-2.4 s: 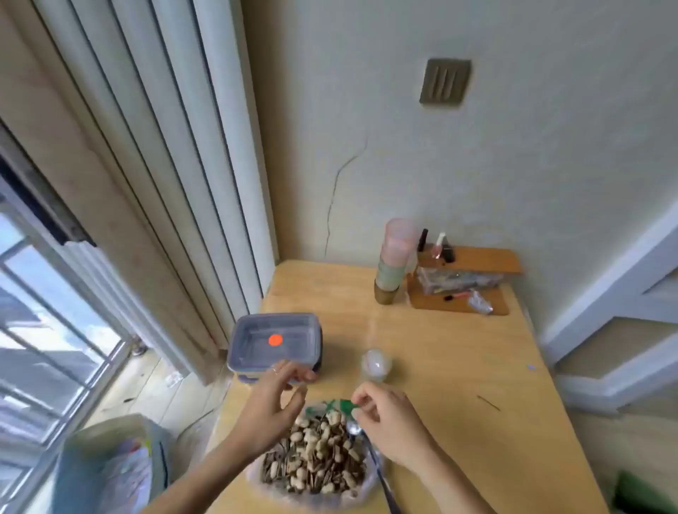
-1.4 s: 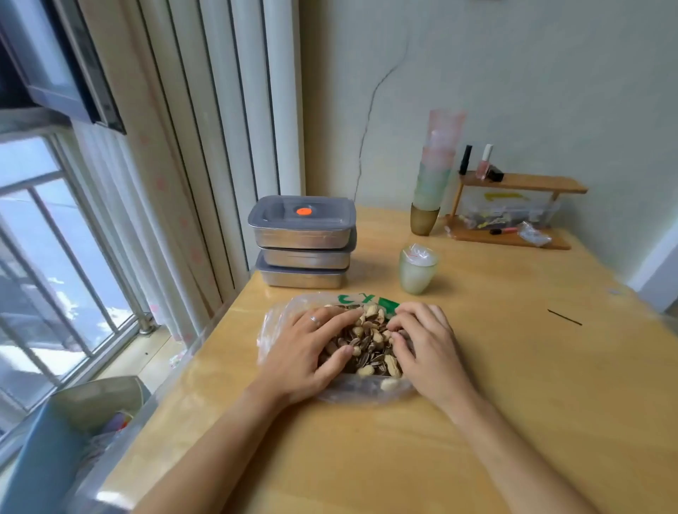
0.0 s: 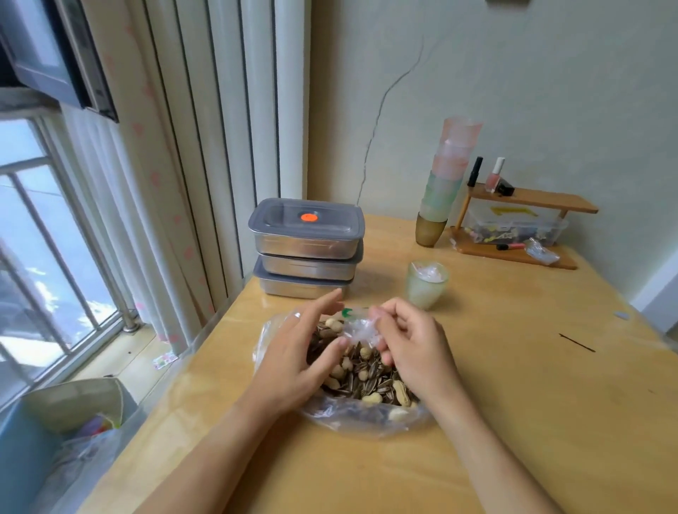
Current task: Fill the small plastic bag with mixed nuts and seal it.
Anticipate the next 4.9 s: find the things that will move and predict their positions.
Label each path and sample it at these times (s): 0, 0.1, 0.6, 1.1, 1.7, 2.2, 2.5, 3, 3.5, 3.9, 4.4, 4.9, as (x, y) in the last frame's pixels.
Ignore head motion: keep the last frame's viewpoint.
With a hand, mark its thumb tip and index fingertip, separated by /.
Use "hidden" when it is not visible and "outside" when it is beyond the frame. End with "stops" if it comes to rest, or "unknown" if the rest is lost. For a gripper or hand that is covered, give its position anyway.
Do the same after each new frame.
small clear zip bag: (361, 327) (361, 337) (353, 329) (352, 322) (359, 310) (355, 309) (373, 298) (349, 307) (350, 310) (358, 324) stops
left hand: (346, 338)/(342, 291) (353, 347)/(351, 311) (338, 335)/(336, 338) (325, 324)/(332, 330) (355, 319)/(365, 320) (351, 318)/(361, 317) (352, 320)/(356, 320) (355, 322)/(361, 328) (356, 327)/(357, 339) (352, 339)/(343, 346) (338, 335)/(332, 343) (353, 336)/(346, 350)
right hand: (375, 310)/(376, 331) (366, 313)/(379, 344) (347, 339)/(364, 335) (383, 320)/(390, 310) (359, 330)/(372, 321) (374, 325)/(371, 328) (365, 328)/(372, 338) (368, 328)/(368, 331) (361, 337)/(365, 336) (379, 330)/(385, 339) (378, 331)/(375, 332) (384, 325)/(365, 308)

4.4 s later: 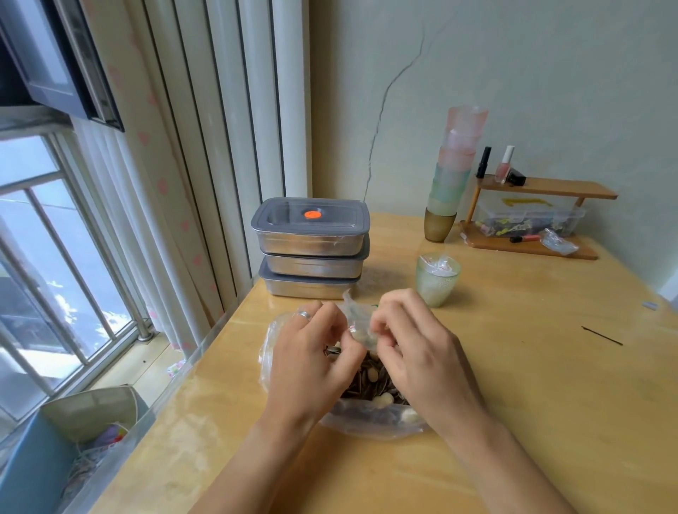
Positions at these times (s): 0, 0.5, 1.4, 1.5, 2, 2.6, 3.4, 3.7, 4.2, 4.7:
small clear zip bag: (359, 318) (363, 319) (346, 338) (345, 337) (346, 333) (331, 336) (322, 354) (321, 355) (320, 361) (312, 354)
long metal spoon: (485, 418) (485, 418) (485, 418) (485, 418) (485, 418) (485, 418) (492, 327) (511, 316) (471, 320) (459, 348)
left hand: (345, 332)/(339, 340) (361, 333)/(354, 347) (368, 341)/(346, 312) (360, 344)/(344, 315) (365, 352)/(353, 314) (349, 342)/(333, 315) (332, 360)/(324, 333) (338, 370)/(322, 331) (334, 367)/(326, 337) (328, 362)/(322, 332)
right hand: (387, 326)/(383, 327) (394, 320)/(372, 303) (386, 352)/(346, 334) (389, 347)/(351, 327) (359, 341)/(345, 327) (456, 419)/(476, 396) (496, 299)/(505, 278) (543, 267)/(527, 277) (496, 251)/(474, 253) (455, 256)/(442, 267)

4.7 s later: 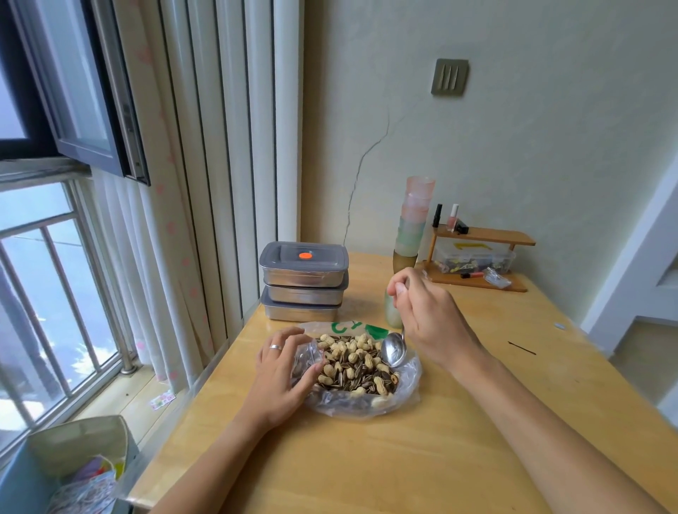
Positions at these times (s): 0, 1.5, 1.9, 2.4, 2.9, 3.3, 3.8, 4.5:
small clear zip bag: (307, 357) (306, 349) (329, 334) (331, 331) (337, 329) (341, 326) (338, 322) (348, 323)
long metal spoon: (399, 337) (415, 330) (422, 310) (412, 299) (403, 290) (400, 282) (393, 281) (399, 281)
left hand: (319, 362)/(314, 342) (320, 352)/(314, 335) (346, 340)/(334, 318) (352, 341)/(337, 316) (358, 340)/(339, 312) (361, 335)/(342, 308) (359, 330)/(337, 310) (364, 336)/(344, 307)
right hand: (400, 285)/(394, 292) (451, 305)/(434, 319) (463, 279)/(442, 295) (446, 266)/(428, 285) (434, 250)/(419, 270) (422, 247)/(411, 267) (411, 249)/(400, 269) (425, 239)/(412, 261)

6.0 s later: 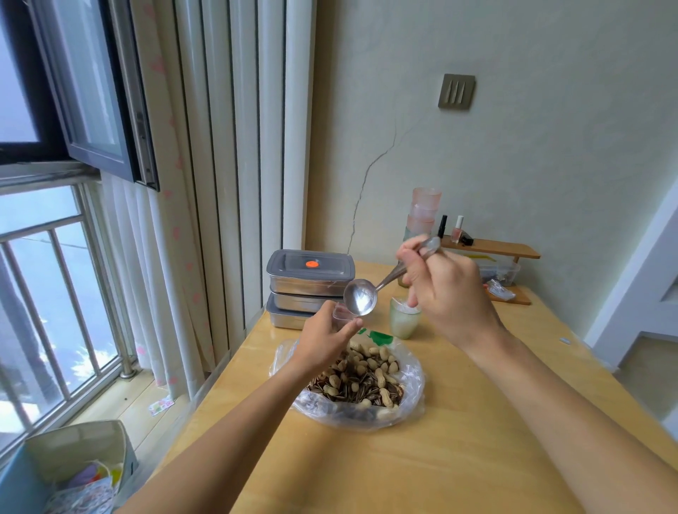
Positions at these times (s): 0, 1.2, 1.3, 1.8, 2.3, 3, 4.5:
small clear zip bag: (343, 321) (311, 331) (311, 331) (313, 331) (316, 332) (317, 333) (350, 326)
long metal spoon: (389, 278) (397, 346) (400, 341) (393, 328) (407, 332) (392, 340) (384, 288)
left hand: (361, 320)/(349, 315) (329, 325)/(318, 326) (330, 325)/(319, 325) (332, 327)/(320, 325) (340, 334)/(321, 325) (339, 336)/(316, 322) (370, 335)/(347, 324)
right hand: (408, 250)/(403, 261) (441, 293)/(430, 316) (436, 289)/(426, 312) (408, 301)/(401, 317) (440, 310)/(424, 322) (421, 314)/(404, 330) (394, 266)/(393, 273)

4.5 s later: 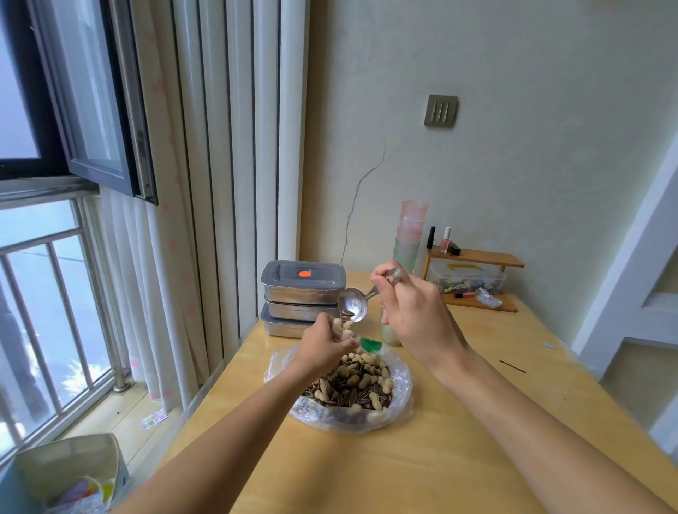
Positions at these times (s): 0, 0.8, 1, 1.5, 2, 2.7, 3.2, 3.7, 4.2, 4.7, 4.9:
small clear zip bag: (341, 333) (334, 338) (322, 338) (309, 332) (306, 331) (309, 337) (322, 338) (330, 333) (320, 334) (331, 335) (338, 338)
long metal spoon: (370, 294) (373, 298) (398, 306) (391, 348) (382, 329) (386, 350) (405, 320) (358, 302) (398, 304) (396, 366) (388, 372)
left hand: (360, 340)/(338, 330) (349, 340)/(331, 320) (336, 326)/(322, 314) (323, 323)/(308, 312) (313, 332)/(304, 311) (317, 338)/(306, 316) (338, 346)/(316, 313) (346, 339)/(323, 307) (335, 331)/(313, 304) (348, 333)/(329, 304) (355, 338)/(332, 307)
right hand: (378, 274)/(378, 280) (390, 278)/(385, 285) (436, 265)/(423, 285) (435, 311)/(424, 329) (402, 300)/(394, 321) (424, 318)/(409, 333) (454, 290)/(434, 305) (372, 289)/(366, 293) (444, 274)/(425, 289) (431, 353)/(423, 379) (398, 351)/(396, 378)

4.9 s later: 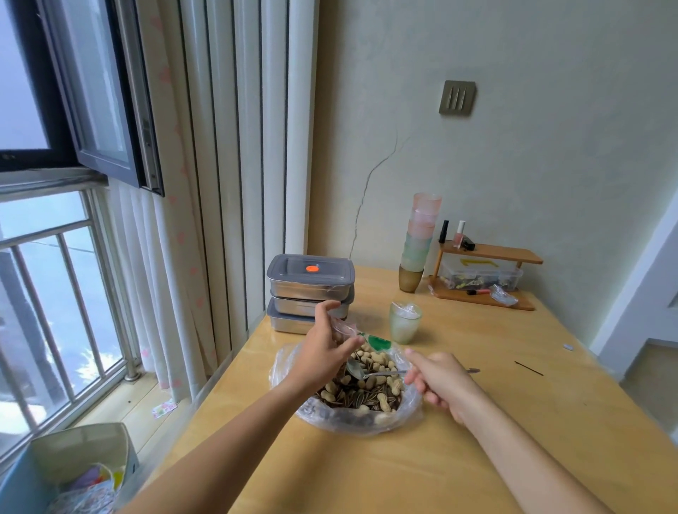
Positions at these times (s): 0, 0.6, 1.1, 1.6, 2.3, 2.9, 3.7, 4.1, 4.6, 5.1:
small clear zip bag: (345, 337) (354, 334) (351, 323) (355, 336) (359, 342) stops
long metal spoon: (397, 373) (403, 356) stops
left hand: (363, 337)/(340, 304) (375, 338)/(352, 300) (359, 321)/(352, 309) (356, 323)/(350, 312) (359, 327)/(352, 316) (363, 328)/(354, 316) (361, 325)/(358, 327) stops
right hand: (409, 352)/(406, 380) (366, 327)/(366, 332) (366, 315)/(367, 320) (370, 324)/(368, 327) (370, 328)/(368, 331) (371, 329)/(371, 333) (375, 325)/(375, 330) (370, 327)/(370, 329) (370, 327)/(372, 330) (368, 331)/(367, 335)

